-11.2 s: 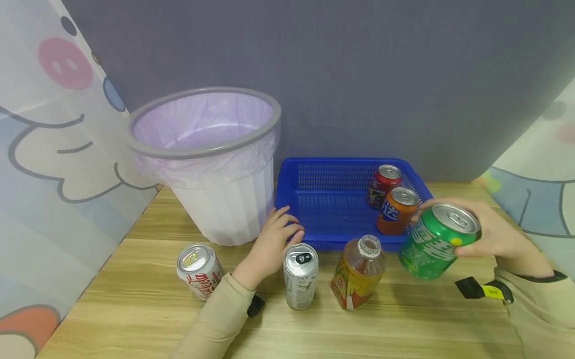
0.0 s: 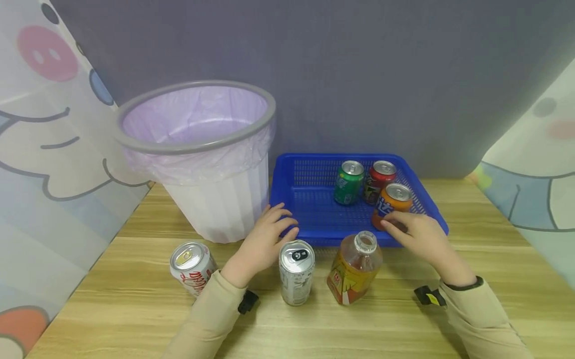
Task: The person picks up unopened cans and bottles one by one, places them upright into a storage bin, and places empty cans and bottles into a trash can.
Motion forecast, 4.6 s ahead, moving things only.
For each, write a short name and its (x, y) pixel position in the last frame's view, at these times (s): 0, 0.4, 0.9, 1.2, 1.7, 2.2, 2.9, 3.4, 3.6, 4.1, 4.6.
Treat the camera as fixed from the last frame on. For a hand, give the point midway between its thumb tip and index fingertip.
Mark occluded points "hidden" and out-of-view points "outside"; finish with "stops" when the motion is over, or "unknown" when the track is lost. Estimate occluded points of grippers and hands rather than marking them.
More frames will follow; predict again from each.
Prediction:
tall silver can: (296, 273) (296, 273) (296, 273) (296, 273) (297, 274) (297, 273) (298, 273) (298, 273) (297, 271) (287, 253) (287, 227)
left hand: (297, 232) (294, 222) (306, 236) (310, 252) (310, 272) (310, 276) (313, 275) (312, 273) (311, 271) (295, 243) (280, 207)

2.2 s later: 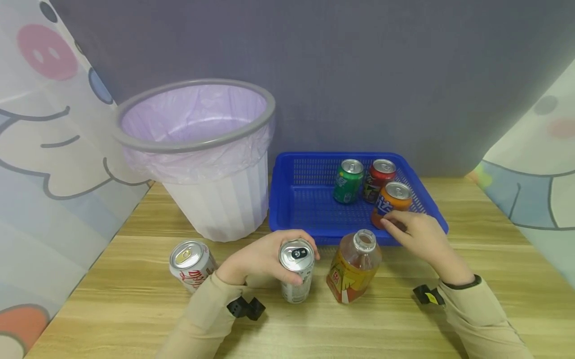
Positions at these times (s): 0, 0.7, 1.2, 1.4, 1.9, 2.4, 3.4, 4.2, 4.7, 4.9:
tall silver can: (296, 271) (297, 271) (298, 272) (297, 270) (286, 252) (286, 226) (329, 194) (345, 199) (350, 203) (350, 203)
left hand: (310, 274) (312, 274) (312, 272) (310, 269) (293, 242) (279, 205) (330, 171) (354, 181) (360, 191) (361, 191)

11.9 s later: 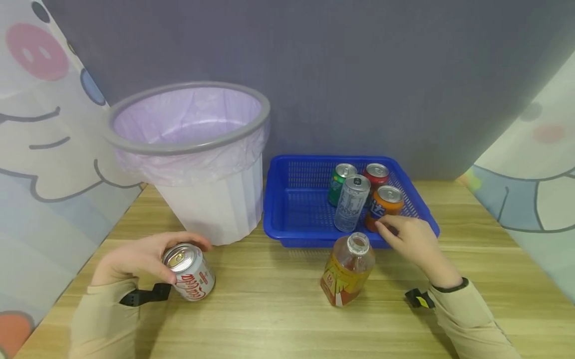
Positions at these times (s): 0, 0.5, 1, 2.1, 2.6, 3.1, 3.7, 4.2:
white Coca-Cola can: (190, 272) (191, 273) (190, 273) (204, 257) (222, 252) (240, 246) (280, 209) (301, 186)
left hand: (187, 268) (188, 272) (186, 273) (203, 245) (222, 240) (241, 232) (281, 190) (306, 165)

